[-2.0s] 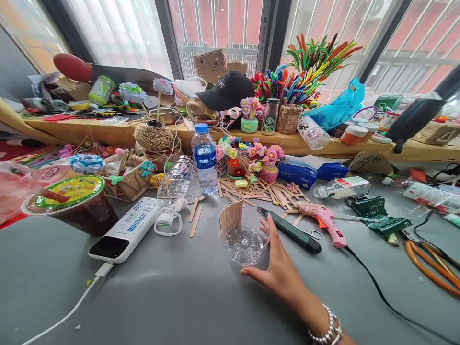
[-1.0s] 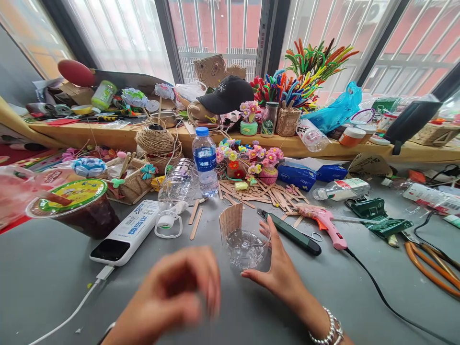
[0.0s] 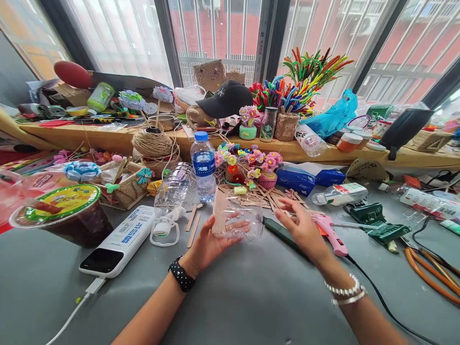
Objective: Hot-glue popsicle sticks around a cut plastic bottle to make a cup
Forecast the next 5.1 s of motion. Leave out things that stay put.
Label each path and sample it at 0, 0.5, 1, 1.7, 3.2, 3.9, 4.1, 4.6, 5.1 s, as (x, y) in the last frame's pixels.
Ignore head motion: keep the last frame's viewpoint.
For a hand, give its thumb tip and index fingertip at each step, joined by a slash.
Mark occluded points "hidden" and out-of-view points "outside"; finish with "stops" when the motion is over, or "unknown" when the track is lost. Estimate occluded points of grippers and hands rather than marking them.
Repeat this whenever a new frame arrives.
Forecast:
wooden popsicle stick: hidden hidden hidden hidden (244, 225) (252, 220) stops
right hand: (276, 210)/(276, 201) (279, 197)/(282, 194) (278, 197)/(281, 193) (278, 194)/(280, 191) (249, 205)/(249, 208) (261, 203)/(257, 201) (262, 205)/(257, 205) (259, 208)/(257, 207) (260, 210)/(258, 209)

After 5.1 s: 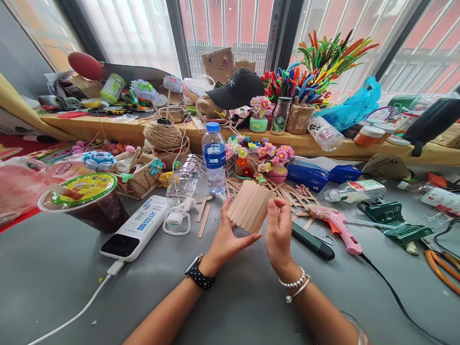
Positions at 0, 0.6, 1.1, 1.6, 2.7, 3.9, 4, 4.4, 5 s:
right hand: (273, 203)/(270, 202) (273, 204)/(273, 190) (272, 205)/(273, 190) (273, 205)/(272, 191) (274, 204)/(272, 189) (280, 210)/(278, 193) stops

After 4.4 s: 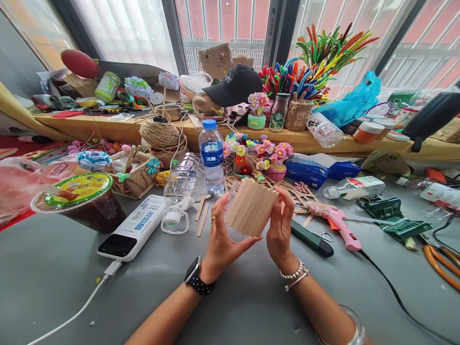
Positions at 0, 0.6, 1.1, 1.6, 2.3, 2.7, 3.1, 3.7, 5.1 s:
left hand: (260, 236)/(229, 197) (260, 236)/(230, 197) (261, 237)/(232, 197) (259, 236)/(235, 198) (258, 234)/(237, 200) (258, 233)/(240, 201) (258, 234)/(240, 199) stops

